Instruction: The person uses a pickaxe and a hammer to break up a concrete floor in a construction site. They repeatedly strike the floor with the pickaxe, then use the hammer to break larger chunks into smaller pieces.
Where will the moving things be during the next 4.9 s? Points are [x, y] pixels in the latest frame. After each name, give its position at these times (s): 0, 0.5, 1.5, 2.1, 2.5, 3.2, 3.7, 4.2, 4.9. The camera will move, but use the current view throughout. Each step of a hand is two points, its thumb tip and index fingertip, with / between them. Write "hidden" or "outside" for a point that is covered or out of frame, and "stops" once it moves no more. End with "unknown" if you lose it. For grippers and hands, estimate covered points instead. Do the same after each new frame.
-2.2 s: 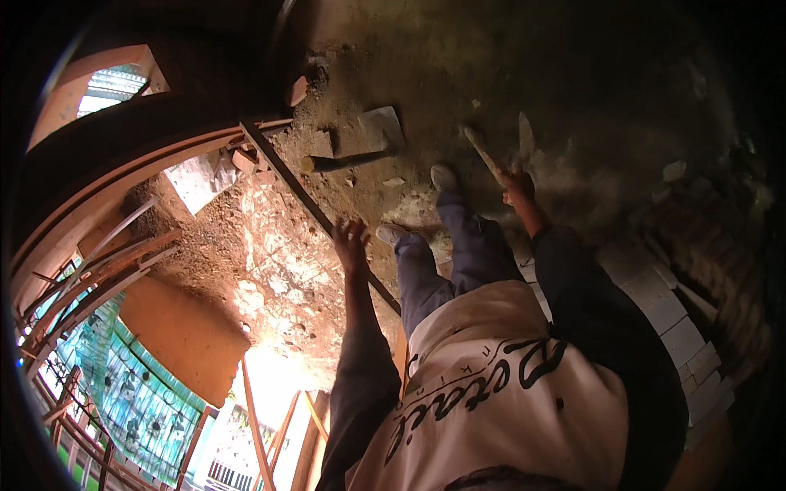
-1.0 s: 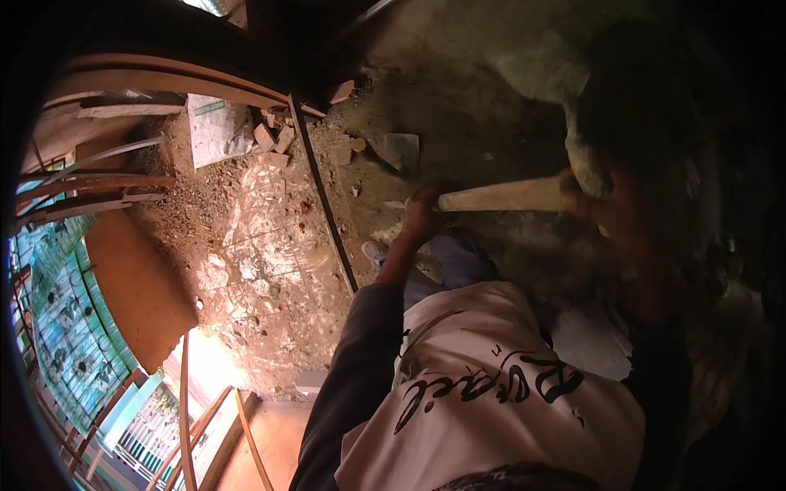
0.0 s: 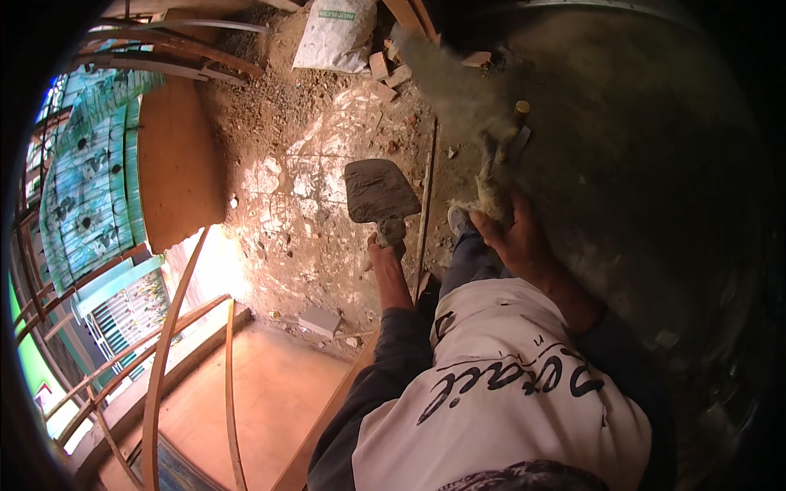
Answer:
hoe with wooden handle: [388, 226] [388, 229] [399, 230] [404, 230] [405, 233] [405, 237] [401, 237] [392, 226] [401, 219]
pointed masonry trowel: [476, 123] [445, 110] [457, 57] [444, 131] [443, 138] [419, 122] [444, 189] [452, 145] [437, 189]
left hand: [370, 233]/[379, 223] [371, 232]/[382, 224] [379, 238]/[389, 229] [385, 233]/[394, 225] [386, 234]/[397, 225] [385, 238]/[398, 230] [379, 235]/[388, 228] [372, 227]/[377, 218] [380, 215]/[388, 206]
right hand: [476, 219]/[488, 193] [419, 199]/[430, 182] [428, 146]/[438, 145] [420, 205]/[429, 205] [428, 218]/[440, 209] [427, 206]/[436, 189] [455, 240]/[464, 217] [450, 202]/[454, 197] [440, 213]/[450, 200]

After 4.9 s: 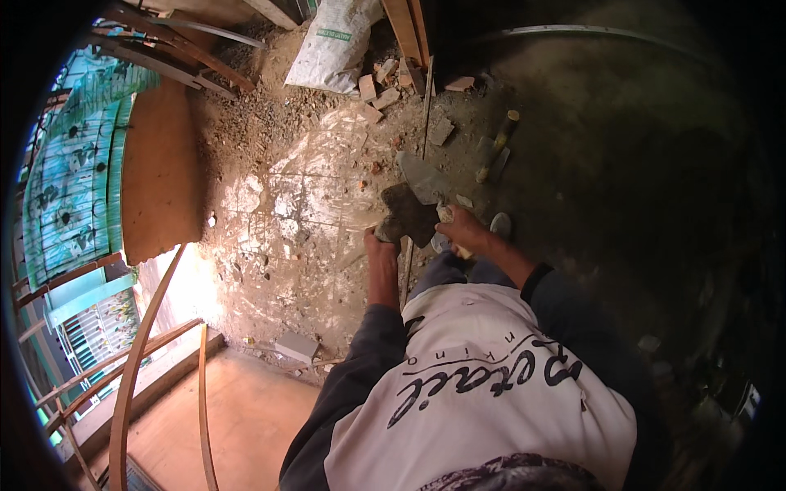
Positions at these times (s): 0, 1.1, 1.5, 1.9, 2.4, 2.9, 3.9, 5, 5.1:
hoe with wooden handle: [393, 227] [396, 227] [394, 229] [391, 228] [368, 228] [381, 212] [619, 128] hidden hidden
pointed masonry trowel: [435, 190] [414, 184] [428, 182] [434, 194] [545, 250] [558, 299] [561, 341] outside outside
left hand: [372, 223]/[381, 214] [380, 223]/[386, 213] [379, 228]/[385, 222] [381, 224]/[384, 220] [352, 216]/[358, 218] [402, 195]/[405, 201] [616, 179]/[607, 169] [704, 253]/[703, 244] [703, 252]/[703, 242]
right hand: [438, 213]/[446, 202] [422, 231]/[431, 211] [423, 226]/[436, 211] [435, 229]/[448, 211] [523, 267]/[538, 266] [543, 302]/[539, 304] [552, 342]/[552, 344] outside outside

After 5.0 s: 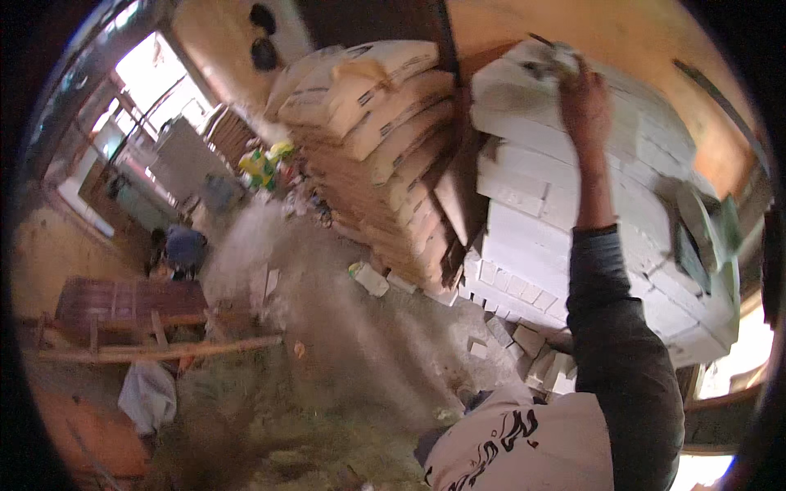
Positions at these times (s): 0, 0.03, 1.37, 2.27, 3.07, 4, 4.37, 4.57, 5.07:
hoe with wooden handle: hidden hidden [205, 369] [182, 299] [173, 258] [163, 228] [169, 205] [173, 194] [187, 187]
left hand: [331, 467]/[327, 471] [331, 467]/[327, 471] [237, 355]/[237, 360] [205, 286]/[203, 293] [190, 247]/[190, 252] [179, 220]/[179, 224] [180, 201]/[179, 203] [182, 191]/[181, 193] [194, 184]/[193, 186]
right hand: [562, 83]/[566, 63] [568, 84]/[572, 65] [417, 305]/[420, 303] [325, 237]/[327, 236] [285, 199]/[289, 199] [250, 191]/[252, 192] [237, 191]/[241, 191] [230, 188]/[234, 189] [243, 187]/[245, 187]

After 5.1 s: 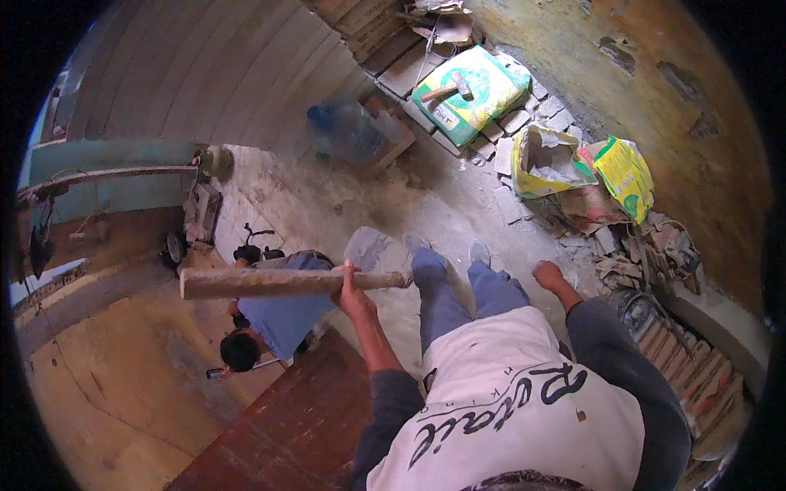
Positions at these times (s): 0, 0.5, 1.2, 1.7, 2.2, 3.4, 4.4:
hoe with wooden handle: [319, 282] [334, 225] [378, 226] [403, 211] [401, 216] [426, 243] [501, 260]
short sledgehammer with wooden handle: [450, 90] [450, 90] [450, 90] [453, 95] [461, 100] [460, 327] [468, 363]
left hand: [351, 264]/[346, 268] [360, 210]/[350, 212] [394, 195]/[382, 192] [408, 192]/[396, 189] [406, 193]/[397, 191] [446, 255]/[446, 241] [415, 292]/[408, 274]
right hand: [533, 275]/[534, 274] [492, 233]/[495, 235] [451, 146]/[456, 149] [437, 101]/[444, 105] [457, 103]/[461, 107] [443, 340]/[442, 343] [440, 371]/[442, 370]

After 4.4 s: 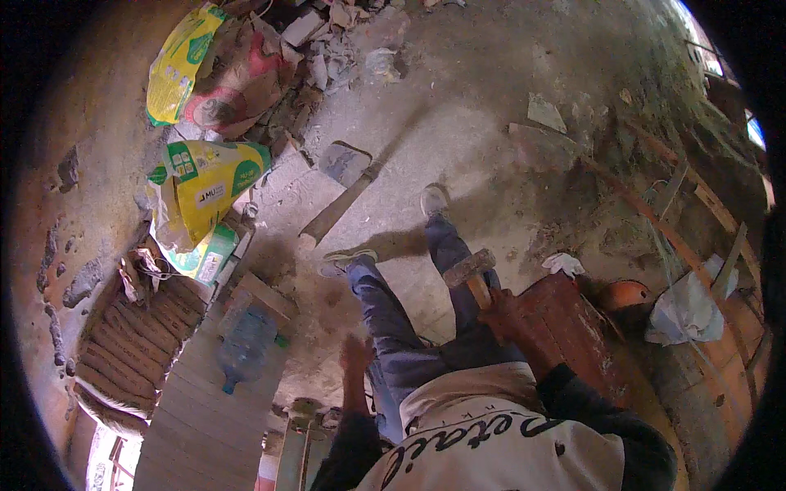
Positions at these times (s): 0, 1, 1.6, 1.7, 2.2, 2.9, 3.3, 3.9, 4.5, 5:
hoe with wooden handle: [346, 199] [346, 199] [325, 183] [322, 171] [327, 138] [327, 130] [332, 131] stops
short sledgehammer with wooden handle: [475, 282] [479, 310] [442, 215] [444, 210] [404, 113] [378, 108] [370, 135] [376, 139] [376, 149] [407, 144]
left hand: [372, 334]/[355, 333] [369, 284]/[359, 281] [319, 167]/[309, 168] [320, 155]/[310, 155] [329, 125]/[319, 122] [328, 120]/[318, 115] [335, 113]/[325, 108] [339, 116]/[331, 112] [348, 116]/[335, 109] [343, 117]/[327, 116]
right hand: [483, 313]/[485, 305] [495, 345]/[497, 321] [441, 239]/[445, 236] [443, 231]/[446, 228] [403, 140]/[411, 120] [377, 131]/[384, 126] [382, 151]/[387, 145] [390, 153]/[393, 144] [386, 160]/[392, 154] [407, 156]/[409, 157]

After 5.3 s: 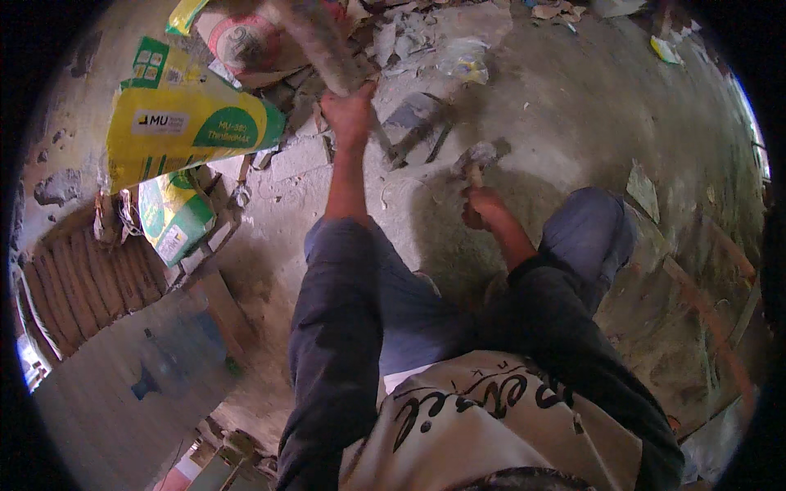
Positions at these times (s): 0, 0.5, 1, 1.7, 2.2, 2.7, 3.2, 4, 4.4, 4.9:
hoe with wooden handle: [359, 104] [385, 81] [376, 81] [354, 103] [383, 120] [360, 111] [368, 116] [385, 89] stops
short sledgehammer with wooden handle: [475, 172] [471, 129] [439, 151] [482, 175] [476, 177] [477, 177] [476, 178] [479, 159] [472, 51] [454, 79]
left hand: [373, 80]/[361, 76] [409, 80]/[396, 69] [399, 79]/[385, 69] [360, 76]/[358, 89] [334, 78]/[357, 77] [320, 81]/[354, 78] [325, 79]/[342, 82] [410, 79]/[392, 68] stops
right hand: [461, 191]/[463, 196] [461, 159]/[465, 161] [441, 159]/[444, 178] [470, 189]/[471, 196] [462, 183]/[461, 189] [456, 190]/[458, 193] [461, 193]/[461, 196] [463, 173]/[467, 175] [450, 89]/[470, 84] [440, 112]/[448, 115]

